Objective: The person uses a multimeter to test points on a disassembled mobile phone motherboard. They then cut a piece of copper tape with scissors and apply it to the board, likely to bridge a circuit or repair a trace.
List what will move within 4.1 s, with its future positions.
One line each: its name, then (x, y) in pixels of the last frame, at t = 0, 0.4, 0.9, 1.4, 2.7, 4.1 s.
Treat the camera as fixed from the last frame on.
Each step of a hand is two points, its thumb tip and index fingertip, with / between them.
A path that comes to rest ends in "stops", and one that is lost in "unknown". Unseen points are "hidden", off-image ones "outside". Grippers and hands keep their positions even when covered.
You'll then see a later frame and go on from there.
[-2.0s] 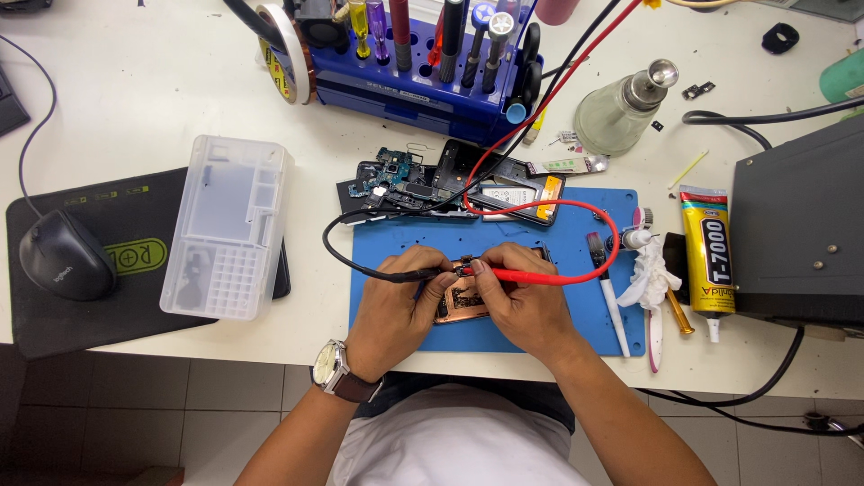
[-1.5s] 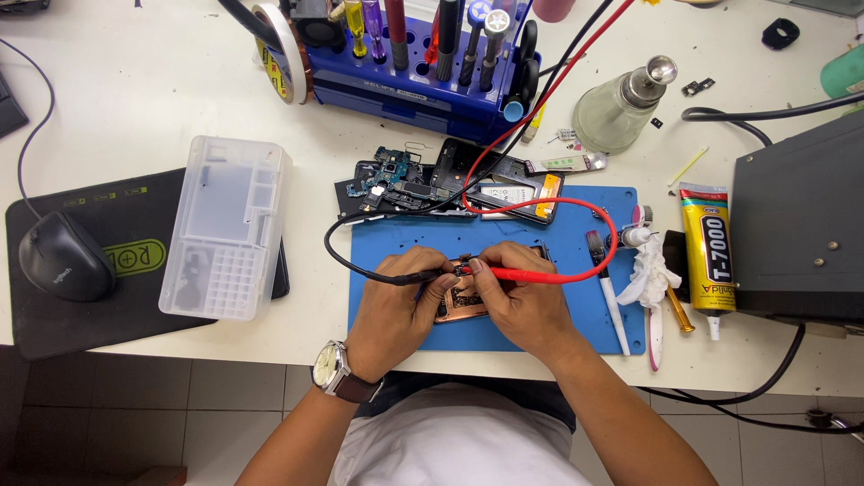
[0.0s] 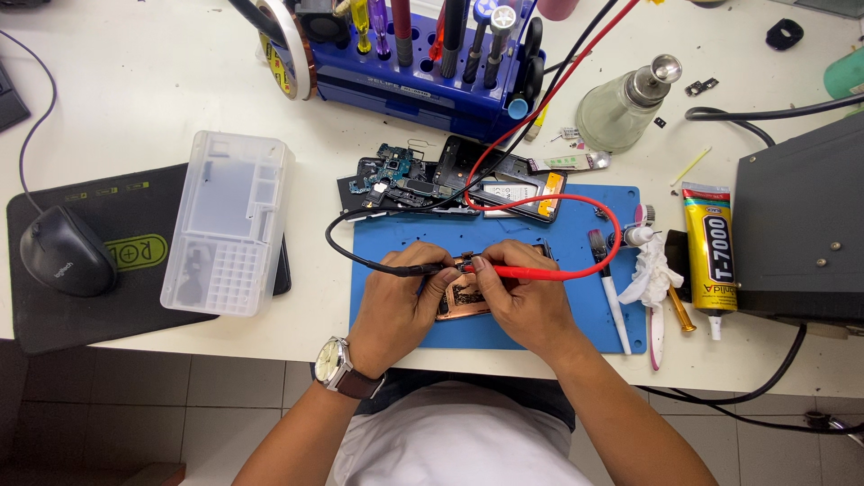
red multimeter probe: (521, 273) (523, 272) (522, 271) (522, 271) (534, 262) (558, 268)
black multimeter probe: (417, 270) (420, 260) (418, 264) (415, 264) (435, 254) (538, 266)
left hand: (453, 267)/(453, 270) (453, 261)/(453, 265) (454, 265)/(452, 268) (455, 266)/(451, 267) (457, 277)/(462, 258) (476, 235)/(493, 225)
right hand: (478, 259)/(478, 272) (478, 258)/(478, 271) (475, 257)/(480, 269) (478, 263)/(480, 272) (509, 259)/(491, 247) (539, 279)/(532, 228)

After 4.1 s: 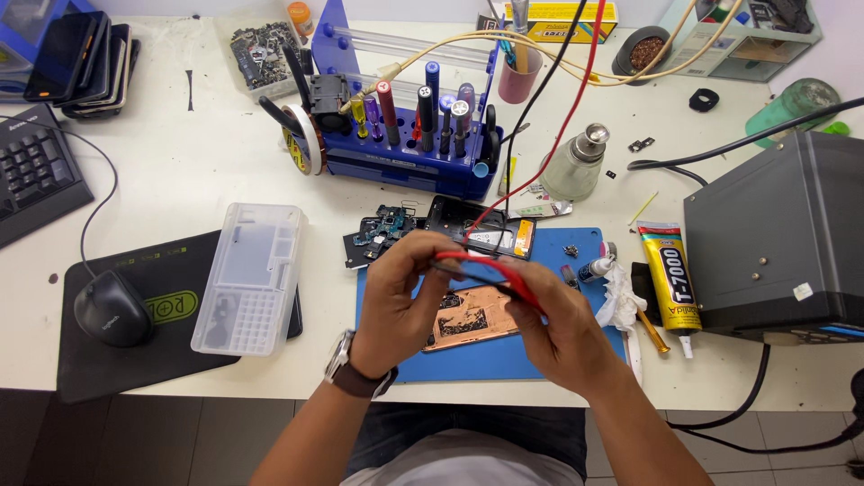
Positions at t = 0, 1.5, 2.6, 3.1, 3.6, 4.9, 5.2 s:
red multimeter probe: (521, 289) (464, 256) (419, 231) (376, 235) (370, 211) (363, 203) (363, 203)
black multimeter probe: (505, 289) (476, 261) (421, 233) (378, 237) (372, 216) (376, 199) (376, 199)
left hand: (449, 262)/(461, 253) (396, 211)/(385, 163) (388, 258)/(390, 229) (385, 271)/(357, 231) (415, 308)/(411, 273) (447, 354)/(434, 292) (447, 354)/(435, 299)
right hand: (508, 300)/(496, 257) (457, 279)/(449, 272) (396, 168)/(385, 179) (364, 197)/(362, 192) (372, 207)/(393, 213) (482, 343)/(472, 295) (479, 315)/(479, 312)

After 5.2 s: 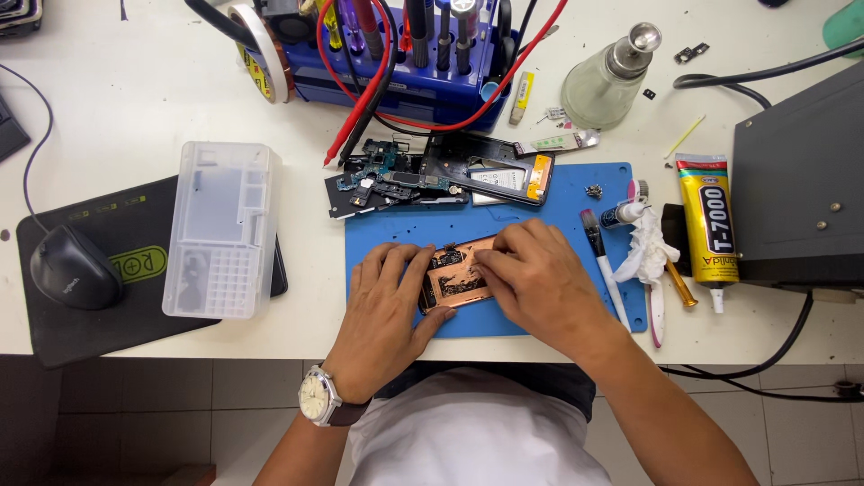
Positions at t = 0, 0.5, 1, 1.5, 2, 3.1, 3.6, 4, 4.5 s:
copper-backed phone panel: (467, 274) (465, 272) (481, 269) (478, 269) (469, 269) (433, 276) (413, 278) (427, 278) (431, 280)
white tape roll: (262, 54) (262, 54) (262, 54) (262, 54) (262, 54) (262, 54) (256, 63) (280, 111) (291, 123)
thin copper tape roll: (278, 53) (278, 53) (278, 53) (278, 53) (278, 53) (278, 53) (269, 56) (292, 105) (304, 119)
dark metal tweezers: hidden hidden (540, 255) (540, 269) (546, 249) hidden hidden hidden (563, 267)
left hand: (448, 310)/(434, 250) (450, 309)/(433, 246) (455, 308)/(438, 238) (444, 307)/(434, 238) (432, 303)/(423, 238) (397, 289)/(393, 246) (390, 290)/(385, 249) (396, 291)/(392, 249) (400, 291)/(394, 253)
right hand: (484, 267)/(483, 263) (476, 261)/(485, 269) (554, 253)/(563, 272) (539, 274)/(551, 254) (554, 271)/(558, 249) (280, 139)/(273, 89) (235, 53)/(233, 31) (264, 100)/(269, 74) (310, 156)/(305, 124)

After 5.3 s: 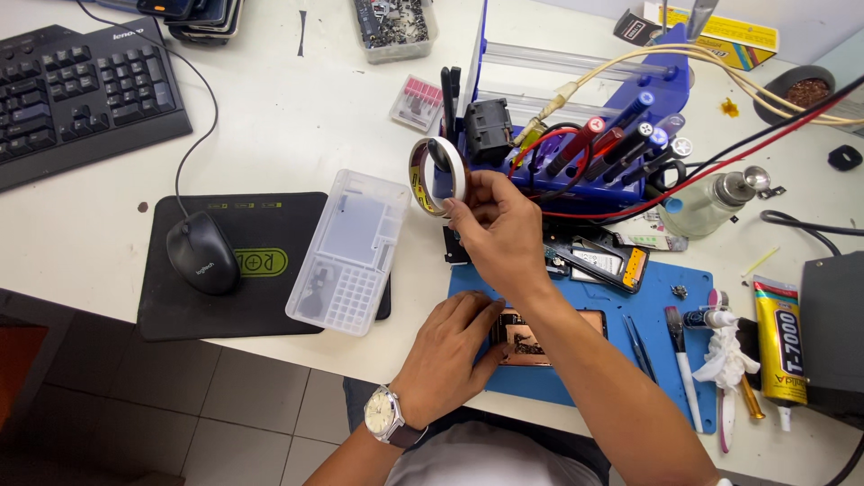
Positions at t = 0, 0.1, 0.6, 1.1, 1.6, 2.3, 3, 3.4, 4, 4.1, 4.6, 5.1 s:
white tape roll: (437, 175) (439, 176) (445, 189) (496, 277) (507, 291) (542, 298) (508, 215) (441, 187) (449, 175) stops
thin copper tape roll: (450, 174) (451, 173) (456, 181) (502, 276) (541, 280) (513, 295) (436, 295) (470, 311) (567, 317) (563, 316) (533, 298) (526, 294)
black-handled scissors: (666, 177) (666, 177) (666, 177) (666, 177) (666, 177) (666, 177) (666, 177) (666, 177) (666, 177) (666, 177) (709, 163) (691, 168)
left hand: (503, 343)/(504, 307) (505, 343)/(504, 307) (497, 327)/(492, 298) (508, 324)/(517, 298) (513, 330)/(521, 321) (489, 319)/(509, 332) (404, 321)/(442, 332) (442, 323)/(474, 317) (568, 338)/(590, 333) (566, 336)/(588, 331) (535, 321)/(558, 312) (527, 316)/(550, 308)
right hand: (447, 202)/(456, 186) (449, 199)/(458, 191) (472, 226)/(483, 208) (528, 312)/(525, 308) (576, 327)/(574, 317) (575, 355)/(591, 334) (544, 234)/(534, 218) (456, 207)/(453, 190) (703, 229)/(711, 196) (712, 210)/(677, 191) (749, 208)/(684, 195) (693, 202)/(679, 192)

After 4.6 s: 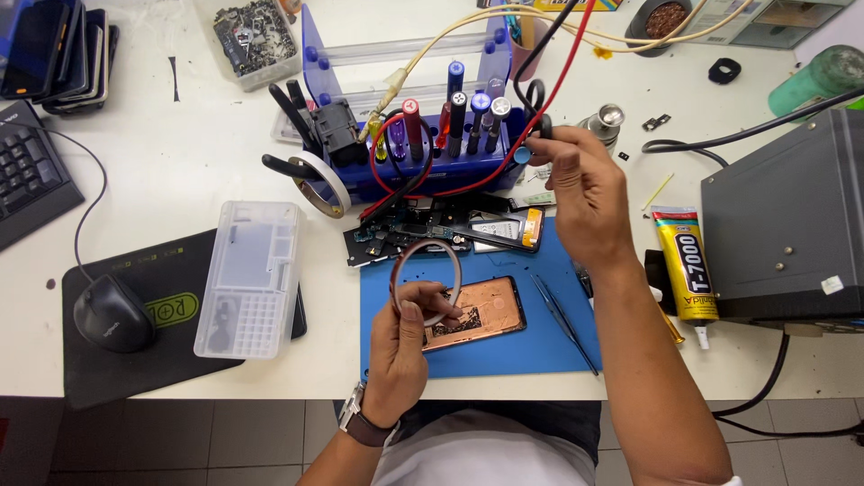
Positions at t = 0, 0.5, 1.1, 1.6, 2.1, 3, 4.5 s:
thin copper tape roll: (425, 282) (420, 280) (477, 287) (484, 268) (471, 293) (497, 262) (505, 262)
black-handled scissors: (537, 115) (533, 122) (550, 130) (544, 239) (463, 306) (560, 240) (567, 225)
left hand: (411, 305)/(441, 291) (404, 302)/(434, 288) (469, 305)/(492, 294) (464, 299)/(487, 294) (452, 322)/(468, 309) (468, 252)/(464, 196) (495, 300)/(499, 296)
right hand: (565, 150)/(528, 150) (534, 155)/(526, 148) (553, 160)/(566, 153) (592, 276)/(624, 231) (480, 329)/(478, 295) (523, 267)/(519, 266) (548, 247)/(532, 267)

